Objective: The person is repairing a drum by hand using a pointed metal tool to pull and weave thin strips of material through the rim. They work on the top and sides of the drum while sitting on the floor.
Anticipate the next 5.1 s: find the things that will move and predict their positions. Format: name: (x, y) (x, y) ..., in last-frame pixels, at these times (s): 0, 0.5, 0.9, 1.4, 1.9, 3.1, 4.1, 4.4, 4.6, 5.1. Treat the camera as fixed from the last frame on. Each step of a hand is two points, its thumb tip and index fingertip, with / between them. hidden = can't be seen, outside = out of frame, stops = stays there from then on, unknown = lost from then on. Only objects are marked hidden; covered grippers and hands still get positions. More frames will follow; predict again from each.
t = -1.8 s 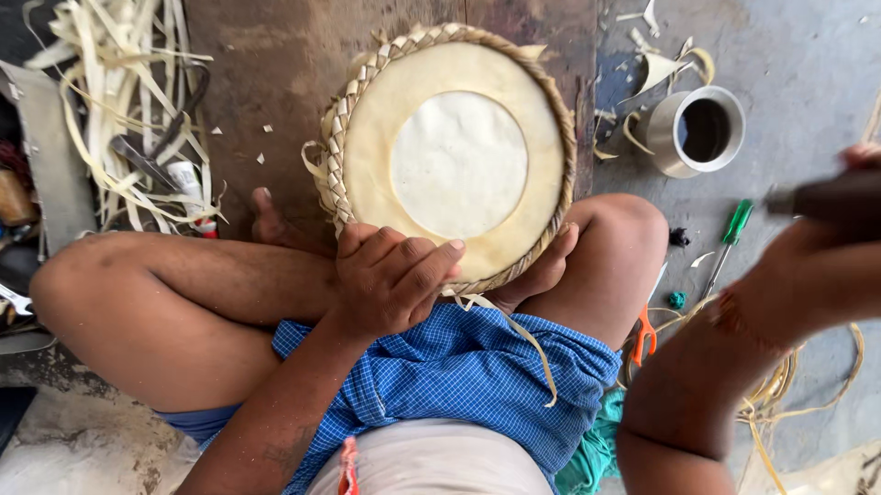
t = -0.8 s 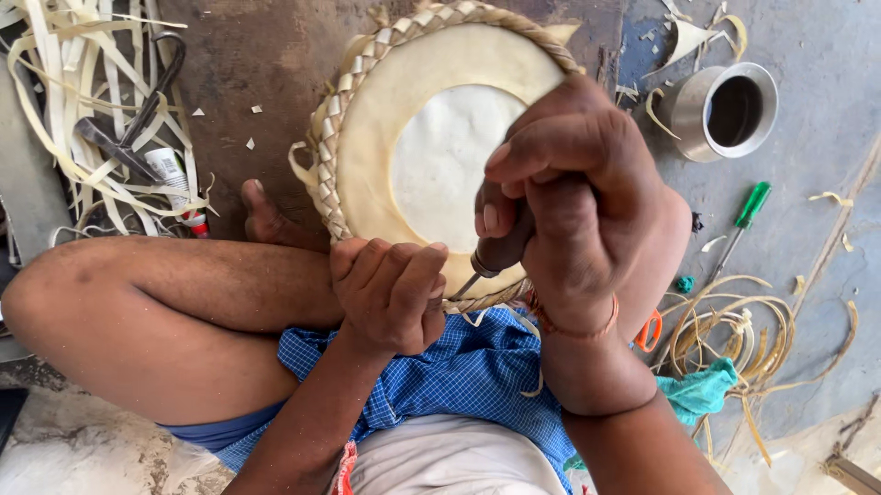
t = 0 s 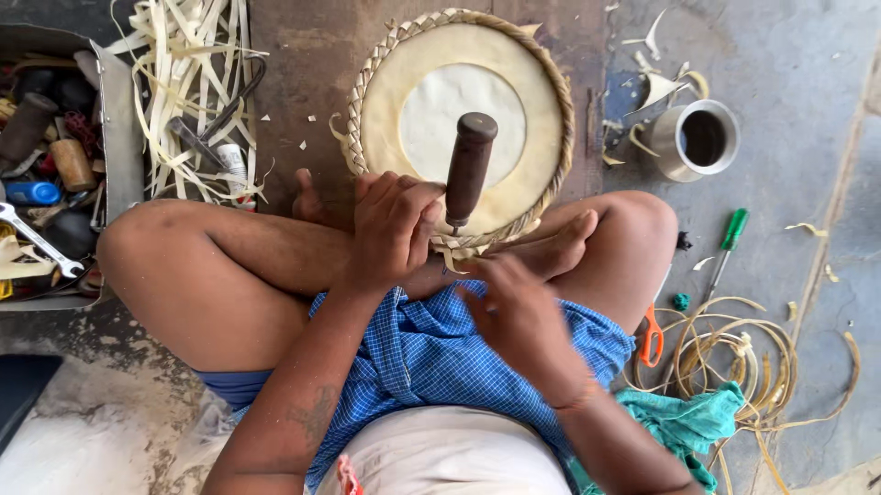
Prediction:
hand drum with braided rim: (461, 133) (467, 143) (470, 127) (470, 127) (470, 127) (470, 127) (472, 125) (470, 129) (464, 149) (517, 94)
wooden-handled awl: (468, 176) (468, 176) (468, 176) (468, 176) (468, 176) (468, 176) (494, 176) (486, 178) (529, 140) (574, 301)
long pale hide strip: (474, 292) (443, 281) (450, 317) (440, 322) (434, 315) (424, 330) (446, 313) (453, 318) stops
left hand: (439, 203)/(441, 187) (446, 211)/(441, 187) (442, 256)/(450, 273) (425, 251)/(450, 266) (485, 321)/(494, 302) (444, 259)/(448, 253) (452, 256)/(442, 244) (462, 260)/(483, 234) (465, 255)/(492, 239) (515, 206)/(513, 171)
right hand: (472, 286)/(474, 267) (445, 312)/(438, 297) (444, 348)/(439, 343) (514, 316)/(506, 305) (484, 321)/(481, 304) (467, 281)/(469, 263) (494, 119)/(483, 104) (482, 147)/(491, 111) (619, 24)/(543, 58) (538, 304)/(534, 267)

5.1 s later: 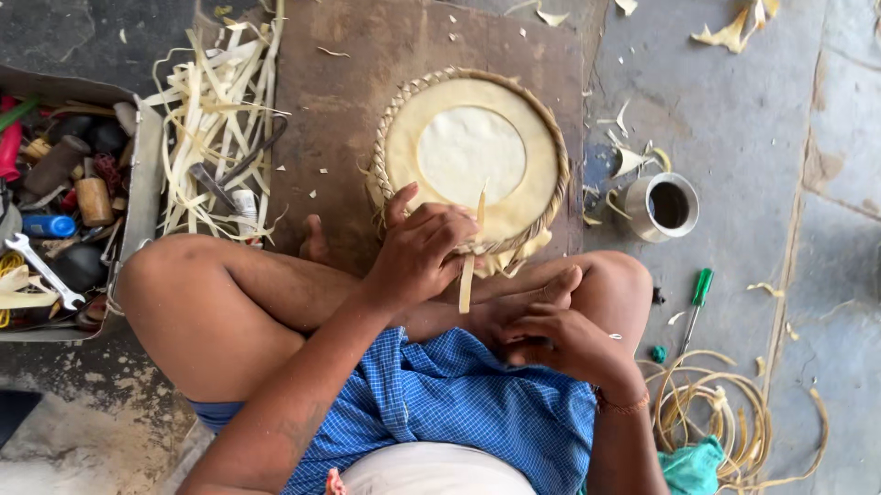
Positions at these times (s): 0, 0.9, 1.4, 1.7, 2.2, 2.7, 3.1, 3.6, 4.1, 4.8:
hand drum with braided rim: (469, 168) (486, 155) (472, 145) (477, 171) (467, 182) (454, 171) (422, 182) (423, 190) (408, 200) (420, 188)
wooden-handled awl: (544, 344) (499, 354) (499, 354) (499, 354) (499, 354) (518, 351) (608, 280) (526, 203) (435, 164) (429, 197)
long pale hide strip: (469, 268) (532, 146) (511, 156) (506, 152) (480, 154) stops
short pale hide strip: hidden hidden hidden hidden (485, 266) (449, 302) stops
left hand: (480, 259)/(475, 228) (495, 217)/(515, 193) (513, 196)/(514, 171) (506, 229)/(506, 208) (481, 256)/(476, 238) (441, 262)/(446, 248) (430, 283)/(420, 264) (425, 261)/(418, 255) (388, 212)/(394, 190) (404, 218)/(404, 199)
right hand: (509, 344)/(502, 311) (566, 68)/(578, 75) (541, 50)/(544, 51) (523, 69)/(539, 75) (485, 284)/(497, 287) (493, 370)/(487, 354) (641, 278)/(659, 239) (574, 164)/(558, 159) (431, 39)/(413, 71) (447, 135)/(425, 133)

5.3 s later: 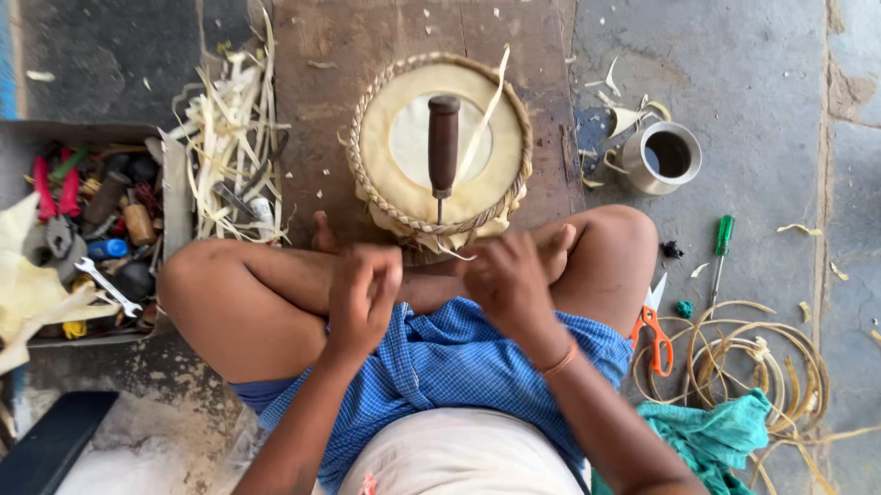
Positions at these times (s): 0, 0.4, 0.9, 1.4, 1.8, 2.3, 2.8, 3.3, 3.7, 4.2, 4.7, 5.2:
wooden-handled awl: (442, 151) (442, 151) (442, 151) (442, 151) (442, 151) (442, 151) (422, 170) (424, 170) (429, 171) (432, 171) (434, 141) (464, 109)
short pale hide strip: (458, 254) (457, 272) (437, 262) (409, 256) (408, 260) (406, 257) (410, 257) (412, 259) (416, 255) (417, 255) hidden hidden
left hand: (395, 267)/(394, 259) (378, 365)/(376, 360) (434, 271)/(430, 274) (416, 273)/(405, 273) (419, 272)/(403, 270) (410, 259)/(394, 261) (416, 259)/(403, 259) (419, 258)/(407, 261) (430, 257)/(415, 253) (431, 252)/(411, 250) (423, 230)/(409, 200) (458, 203)/(466, 183)
right hand: (472, 267)/(473, 249) (471, 296)/(464, 281) (445, 298)/(434, 292) (429, 288)/(422, 284) (428, 279)/(421, 269) (427, 175)/(451, 126) (408, 148)/(425, 108) (410, 148)/(428, 109) (421, 142)/(425, 113) (427, 128)/(422, 114) (439, 86)/(425, 74) (449, 71)/(476, 30)

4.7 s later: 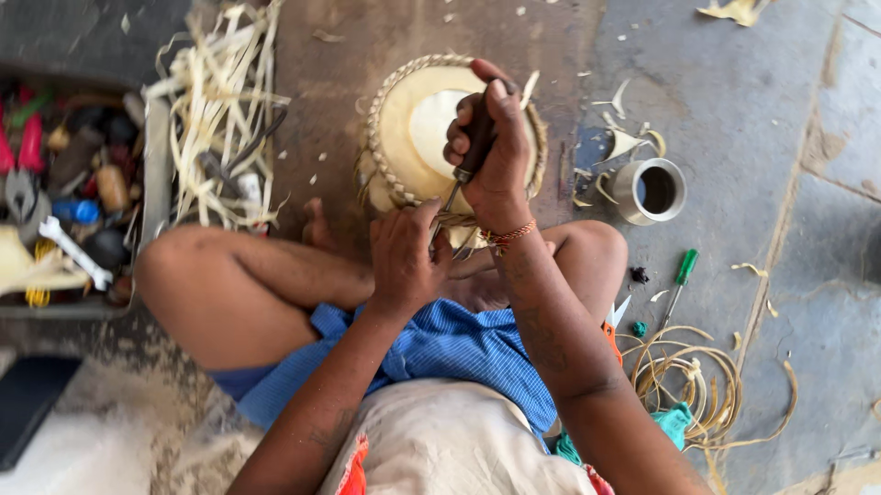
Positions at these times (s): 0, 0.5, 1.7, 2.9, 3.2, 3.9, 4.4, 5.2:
hand drum with braided rim: (449, 144) (473, 138) (470, 139) (463, 159) (464, 156) (469, 154) (466, 150) (475, 159)
wooden-handled awl: (476, 144) (513, 113) (531, 312) (615, 223) (602, 197) (580, 291) (559, 310) (512, 317)
left hand: (441, 233)/(437, 202) (487, 215)/(502, 197) (483, 230)/(474, 222) (477, 256)/(489, 235) (480, 258)/(488, 233) (483, 257)/(478, 248) stops
right hand: (500, 88)/(480, 65) (508, 68)/(546, 25) (493, 195)/(506, 191) (638, 209)/(660, 193) (622, 197)/(647, 173) (579, 318)/(550, 267) (539, 338)/(535, 290) (505, 321)/(507, 278)

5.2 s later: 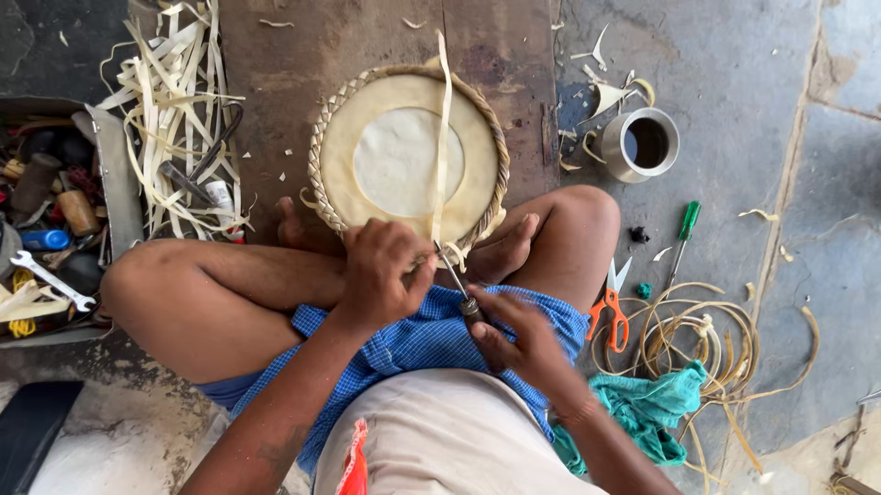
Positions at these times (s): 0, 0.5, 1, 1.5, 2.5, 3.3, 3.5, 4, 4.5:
hand drum with braided rim: (409, 162) (378, 154) (392, 153) (393, 163) (380, 167) (380, 168) (382, 168) (390, 160) (387, 168)
wooden-handled awl: (476, 319) (481, 320) (481, 320) (481, 320) (452, 308) (450, 323) (525, 351) (469, 297) (469, 297)
long pale hide strip: (443, 138) (420, 129) (465, 279) (467, 267) (409, 194) (411, 188) (419, 200) (430, 204) (443, 302)
left hand: (436, 260)/(430, 251) (420, 213)/(410, 207) (426, 228)/(424, 226) (483, 328)/(471, 307) (403, 239)/(390, 242) (425, 249)/(412, 249) (408, 238)/(395, 233) (405, 246)/(399, 244) (405, 255)/(410, 226)
right hand: (471, 324)/(469, 278) (452, 404)/(436, 383) (473, 287)/(456, 292) (502, 318)/(492, 294) (435, 315)/(439, 274) (437, 315)/(440, 272) (520, 351)/(508, 315) (415, 259)/(432, 267) (496, 346)/(503, 336)

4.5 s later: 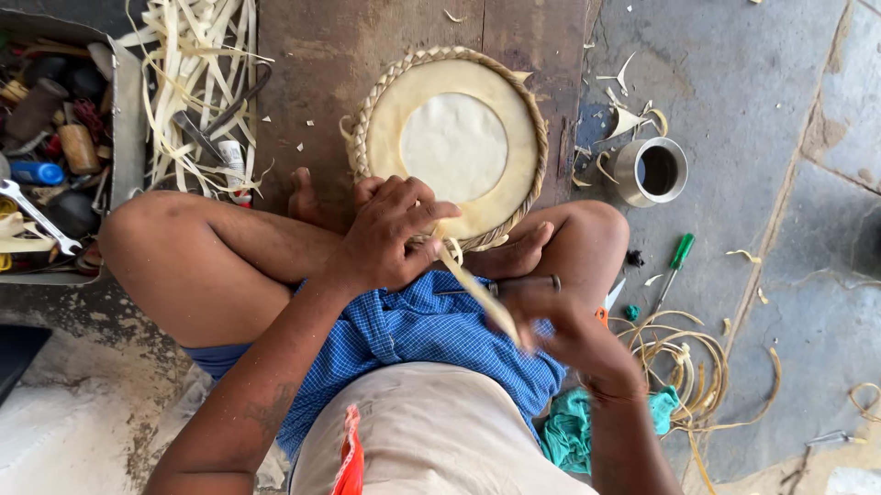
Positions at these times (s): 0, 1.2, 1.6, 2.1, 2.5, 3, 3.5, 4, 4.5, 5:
hand drum with braided rim: (450, 148) (441, 140) (445, 151) (443, 144) (434, 132) (435, 120) (434, 129) (433, 136) (430, 128) (432, 125)
wooden-handled awl: (523, 286) (523, 286) (523, 286) (542, 301) (574, 180) (515, 122) (537, 180) (491, 143) (504, 186) (513, 247)
long pale hide strip: (479, 293) (461, 263) (463, 302) (463, 223) stops
left hand: (442, 241)/(454, 212) (441, 163)/(426, 170) (447, 165)/(433, 169) (433, 253)/(451, 232) (438, 237)/(451, 224) (442, 234)/(454, 213) (440, 240)/(449, 226) stops
right hand: (523, 345)/(524, 337) (472, 298)/(468, 339) (478, 322)/(463, 335) (546, 315)/(554, 281) (659, 162)/(667, 129) (569, 97)/(571, 94) (596, 194)/(614, 179) (512, 169)/(504, 159) (545, 248)/(523, 225) (533, 309)/(509, 260)

